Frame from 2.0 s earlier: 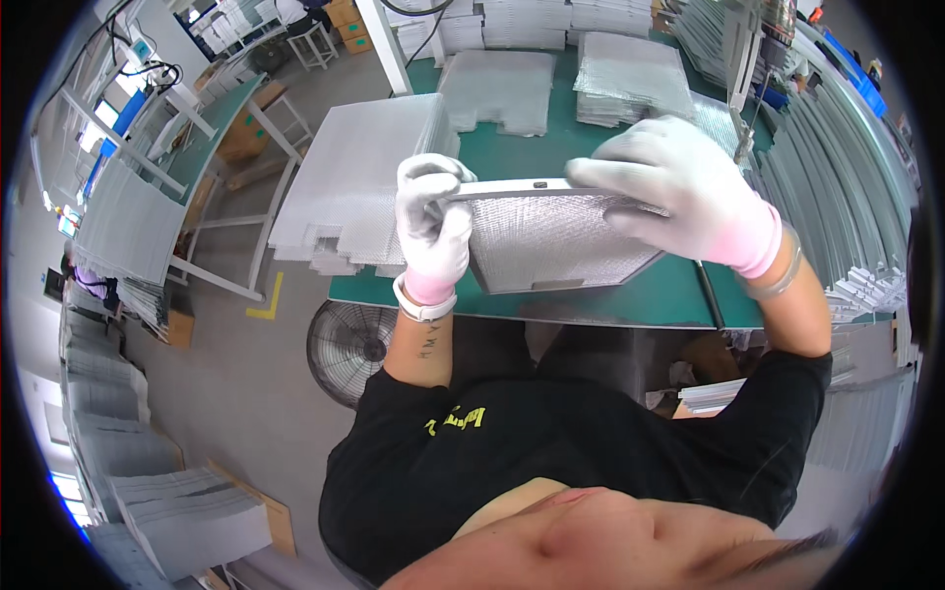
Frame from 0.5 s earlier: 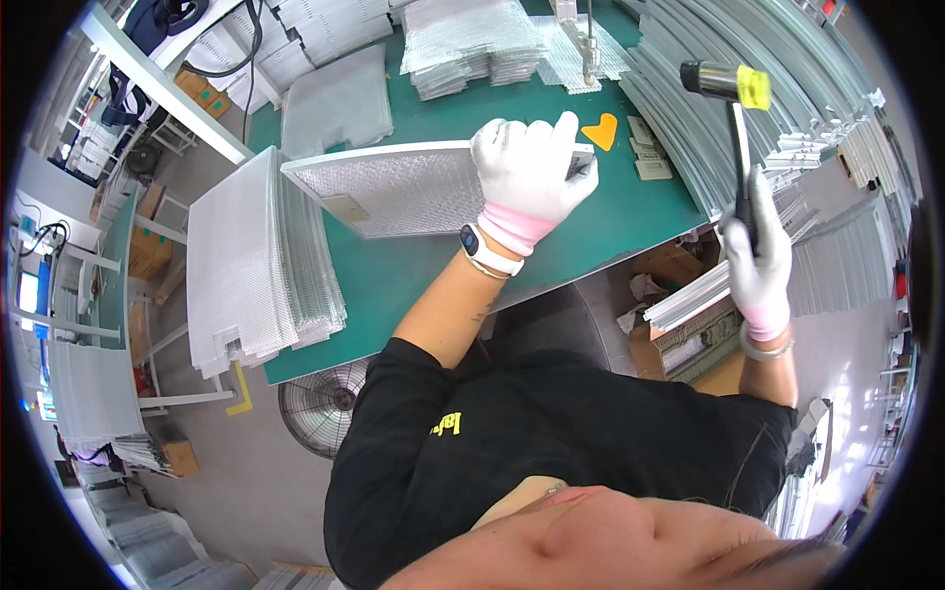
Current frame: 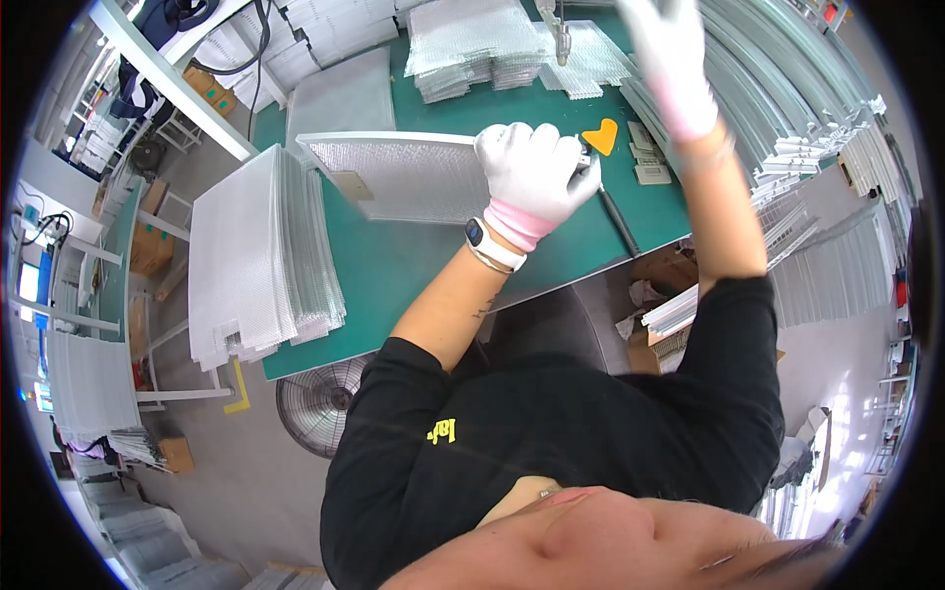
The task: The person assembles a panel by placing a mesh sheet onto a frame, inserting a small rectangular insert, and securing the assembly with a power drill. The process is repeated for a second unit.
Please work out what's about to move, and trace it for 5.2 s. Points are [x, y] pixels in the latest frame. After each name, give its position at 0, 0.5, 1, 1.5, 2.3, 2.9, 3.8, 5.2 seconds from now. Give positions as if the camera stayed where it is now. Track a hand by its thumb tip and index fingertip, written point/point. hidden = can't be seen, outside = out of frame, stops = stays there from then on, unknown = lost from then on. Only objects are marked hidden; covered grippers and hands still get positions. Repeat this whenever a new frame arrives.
framed metal mesh filter panel: [436, 177] [447, 161] [443, 167] [447, 164] [429, 167] [433, 168] [434, 178] [439, 182]
power drill with gray screw feeder: [555, 22] [570, 48] [563, 50] [559, 48] [536, 54] [549, 69] [552, 35] [510, 24]
left hand: [589, 158]/[570, 160] [606, 141]/[580, 144] [595, 150]/[594, 137] [595, 151]/[594, 143] [594, 161]/[588, 143] [590, 161]/[578, 140] [588, 173]/[587, 156] [583, 195]/[568, 193]

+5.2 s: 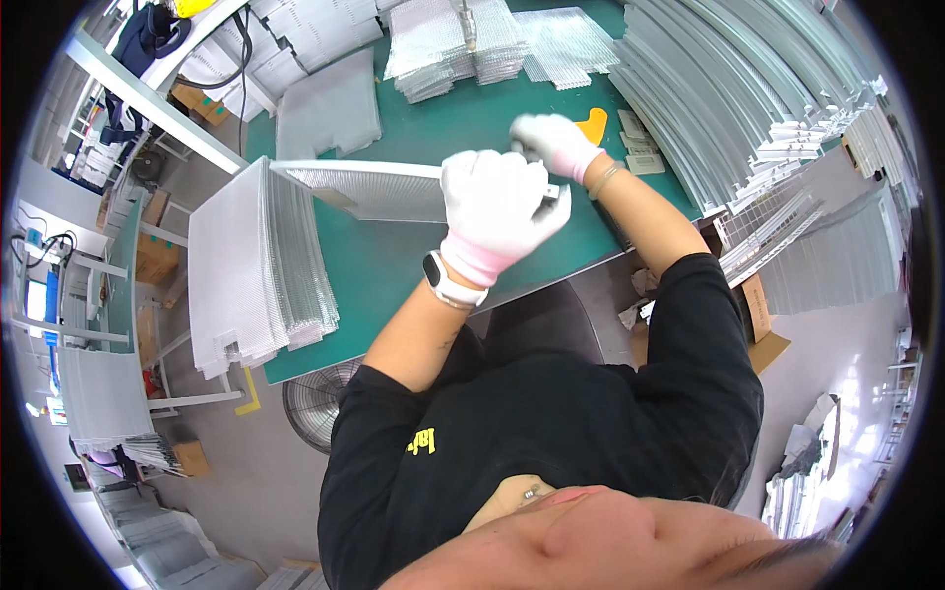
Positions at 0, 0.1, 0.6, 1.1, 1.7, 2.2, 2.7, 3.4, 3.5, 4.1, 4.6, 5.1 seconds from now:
framed metal mesh filter panel: [406, 193] [411, 184] [409, 178] stops
screwdriver with gray and white handle: hidden [560, 92] [597, 74] [586, 75] [548, 69] [539, 68] [531, 68] [546, 76] [540, 71] [542, 74] [527, 71] [518, 83]
left hand: [555, 192]/[537, 192] [558, 176]/[541, 167] [565, 155]/[548, 158] [566, 156]/[551, 150] stops
right hand: [526, 145]/[526, 140] [549, 106]/[553, 96] [579, 64]/outside [561, 38]/outside [515, 46]/outside outside outside outside outside outside outside outside

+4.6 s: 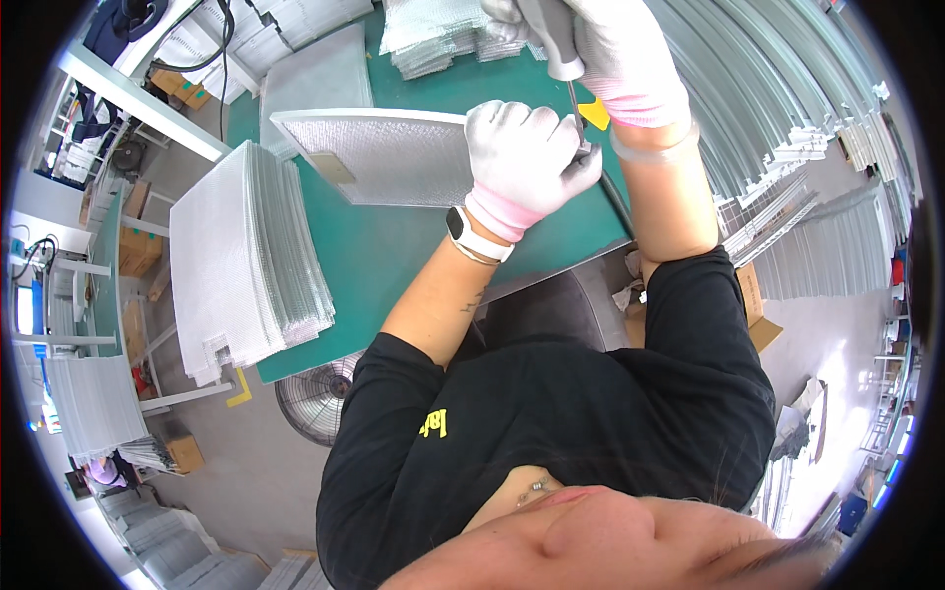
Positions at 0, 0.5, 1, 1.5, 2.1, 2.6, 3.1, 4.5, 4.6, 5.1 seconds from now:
framed metal mesh filter panel: [413, 159] [412, 159] [411, 158] [409, 162] [410, 181] [400, 206] [414, 159] hidden hidden [417, 161]
power drill with gray screw feeder: hidden hidden hidden [574, 23] [574, 23] [556, 29] [489, 61] [392, 136] [424, 189] [581, 27]
screwdriver with gray and white handle: [563, 53] [557, 67] [536, 72] [616, 107] [593, 122] [561, 179] [566, 212] stops
left hand: [582, 146]/[570, 134] [583, 147]/[572, 137] [588, 143]/[570, 138] [588, 152]/[569, 107] [583, 179]/[569, 178] [589, 216]/[571, 199] [583, 141]/[571, 140] [587, 169]/[571, 156] [585, 174]/[565, 160] [573, 157]/[567, 144]
right hand: outside outside outside [592, 134]/[585, 84] [597, 145]/[595, 119] outside unknown

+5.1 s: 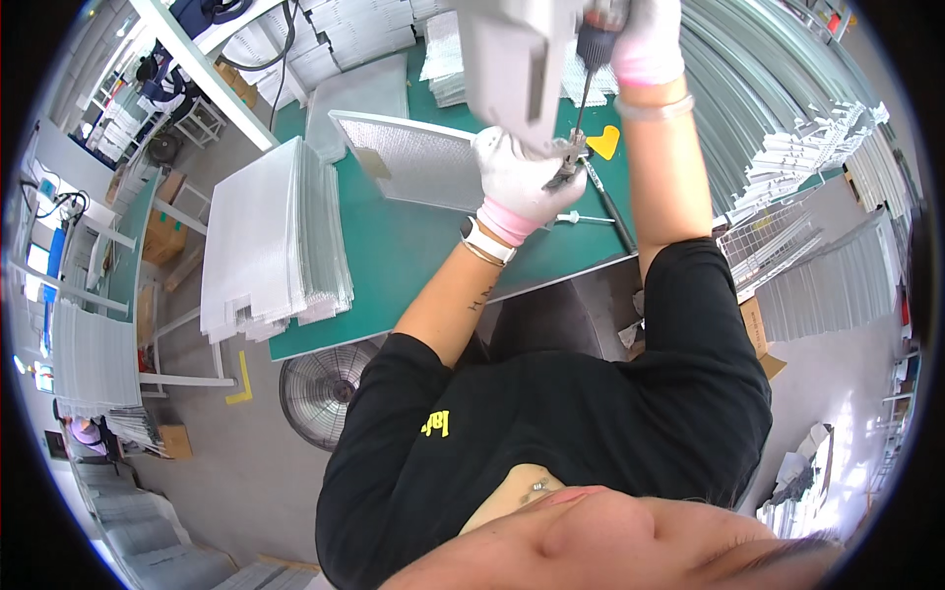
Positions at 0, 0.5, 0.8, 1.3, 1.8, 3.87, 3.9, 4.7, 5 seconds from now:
framed metal mesh filter panel: [440, 165] [426, 264] [461, 288] [556, 320] [559, 326] [530, 305] [555, 305] [693, 174] [705, 150]
power drill with gray screw feeder: [554, 52] [507, 73] [486, 76] [498, 120] [518, 149] outside stops
left hand: [568, 169]/[561, 157] [458, 389]/[454, 382] [425, 268]/[389, 227] [527, 308]/[514, 287] [532, 316]/[528, 285] [549, 232]/[531, 199] [550, 256]/[540, 219] [281, 303]/[248, 300] [291, 307]/[250, 300]
right hand: outside outside outside outside [604, 64]/[553, 21] [607, 226]/[564, 162] [625, 250]/[583, 182] [802, 245]/[815, 214] [816, 241]/[830, 219]

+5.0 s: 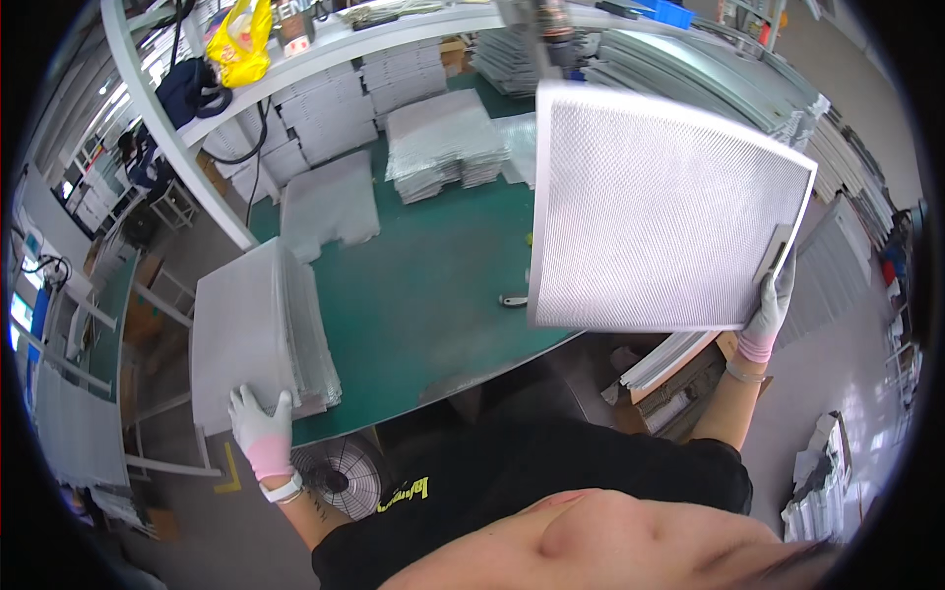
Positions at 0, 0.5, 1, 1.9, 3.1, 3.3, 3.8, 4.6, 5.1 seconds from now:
framed metal mesh filter panel: [661, 211] [715, 71] hidden hidden hidden hidden hidden hidden hidden
screwdriver with gray and white handle: [515, 301] [515, 301] [518, 298] hidden [589, 247] stops
notched metal mesh sheet: [239, 336] [239, 336] [240, 327] [247, 336] [416, 319] [401, 315] [401, 315] hidden hidden
notched metal mesh sheet: hidden [329, 203] [329, 203] [329, 203] [329, 203] [328, 206] [312, 189] [419, 311] [421, 317]
left hand: [282, 396]/[240, 388] [272, 391]/[232, 382] [276, 389]/[234, 383] [244, 374]/[203, 368] [434, 354]/[417, 322] [435, 358]/[418, 325] [429, 345]/[414, 309] [400, 359]/[357, 336] [403, 362]/[361, 338]
right hand: [776, 268]/[787, 242] [787, 106]/[787, 112] [530, 313]/[516, 302] [571, 255]/[576, 234] [388, 244]/[381, 227] [360, 214]/[369, 194] [336, 145]/[332, 122] [490, 329]/[485, 303] [489, 334]/[484, 309]

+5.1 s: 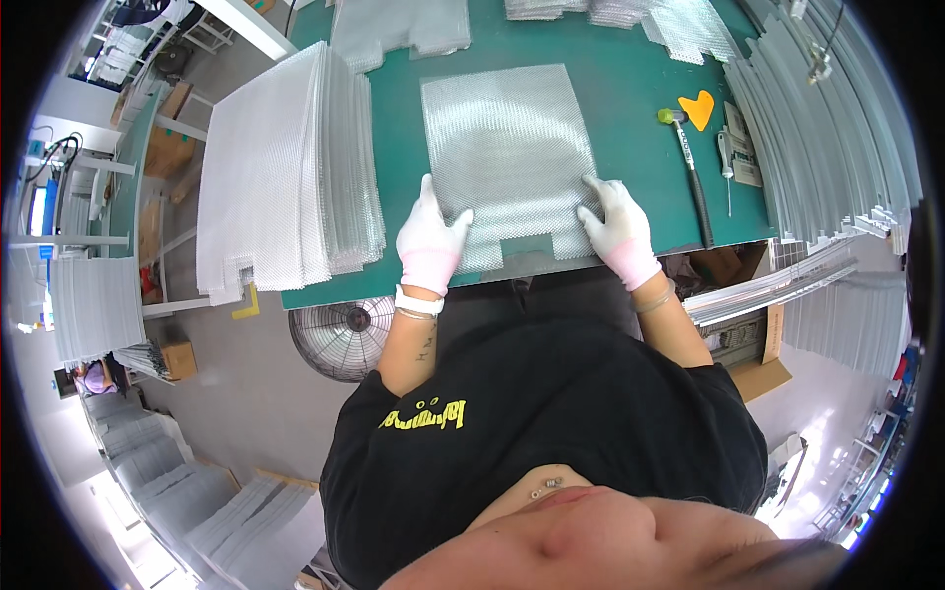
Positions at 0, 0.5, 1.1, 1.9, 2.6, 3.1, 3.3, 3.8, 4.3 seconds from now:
notched metal mesh sheet: hidden outside outside [502, 148] [508, 167] stops
left hand: [469, 214]/[422, 174] [471, 218]/[448, 179] [457, 232]/[424, 190] [469, 214]/[407, 175] [471, 213]/[422, 173] [473, 213]/[461, 174] stops
right hand: [583, 210]/[586, 177] outside outside [602, 212]/[611, 176] [589, 217]/[595, 190] [465, 52]/[466, 43] [440, 27]/[452, 18] [432, 15]/[444, 3] [442, 15]/[454, 6]

